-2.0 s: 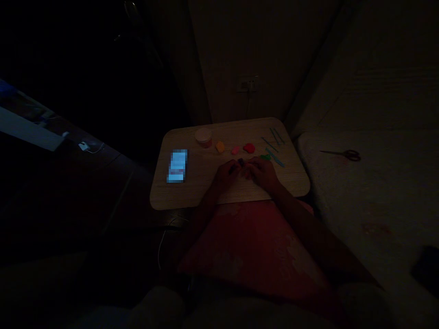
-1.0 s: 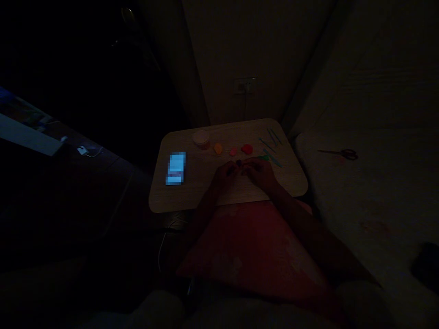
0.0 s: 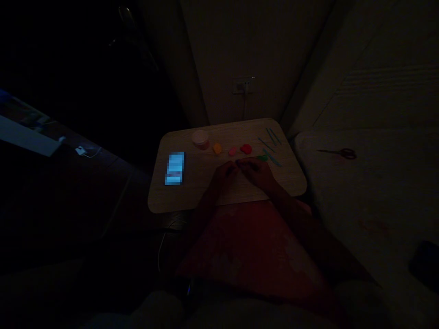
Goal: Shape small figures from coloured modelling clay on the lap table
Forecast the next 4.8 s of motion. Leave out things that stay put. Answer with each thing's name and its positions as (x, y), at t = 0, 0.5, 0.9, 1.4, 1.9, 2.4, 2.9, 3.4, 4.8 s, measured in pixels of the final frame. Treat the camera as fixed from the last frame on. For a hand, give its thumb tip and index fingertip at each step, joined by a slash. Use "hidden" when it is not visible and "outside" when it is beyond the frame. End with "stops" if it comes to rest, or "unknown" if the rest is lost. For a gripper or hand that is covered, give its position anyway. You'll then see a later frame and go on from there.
right hand: (242, 166)/(238, 164) (240, 167)/(240, 166) (239, 169)/(247, 170) (240, 168)/(243, 167) (244, 162)/(239, 165) (241, 166)/(240, 167) (241, 166)/(249, 172) (245, 163)/(240, 166) (249, 159)/(242, 154)

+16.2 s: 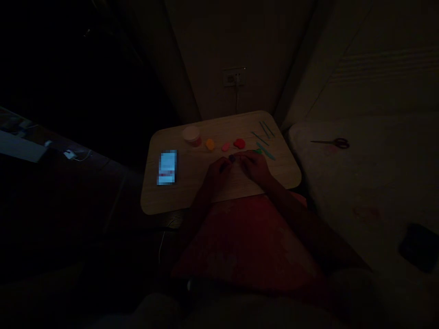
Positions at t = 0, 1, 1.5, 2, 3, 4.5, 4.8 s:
right hand: (240, 157)/(234, 158) (238, 159)/(236, 159) (237, 160)/(236, 160) (241, 155)/(240, 163) (236, 159)/(240, 165) (237, 159)/(236, 157) (238, 157)/(241, 164)

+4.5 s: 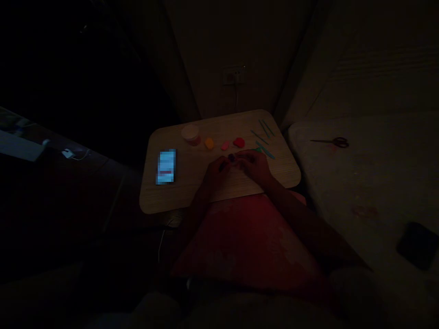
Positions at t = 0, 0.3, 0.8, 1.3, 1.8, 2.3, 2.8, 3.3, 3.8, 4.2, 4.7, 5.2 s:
right hand: (237, 158)/(235, 156) (238, 156)/(240, 163) (238, 158)/(235, 155) (239, 155)/(237, 161) (236, 159)/(234, 157) (238, 155)/(239, 163) (240, 157)/(233, 152) (234, 160)/(239, 159) (241, 152)/(237, 157) (242, 152)/(238, 149) (239, 154)/(244, 164) (251, 147)/(248, 156)

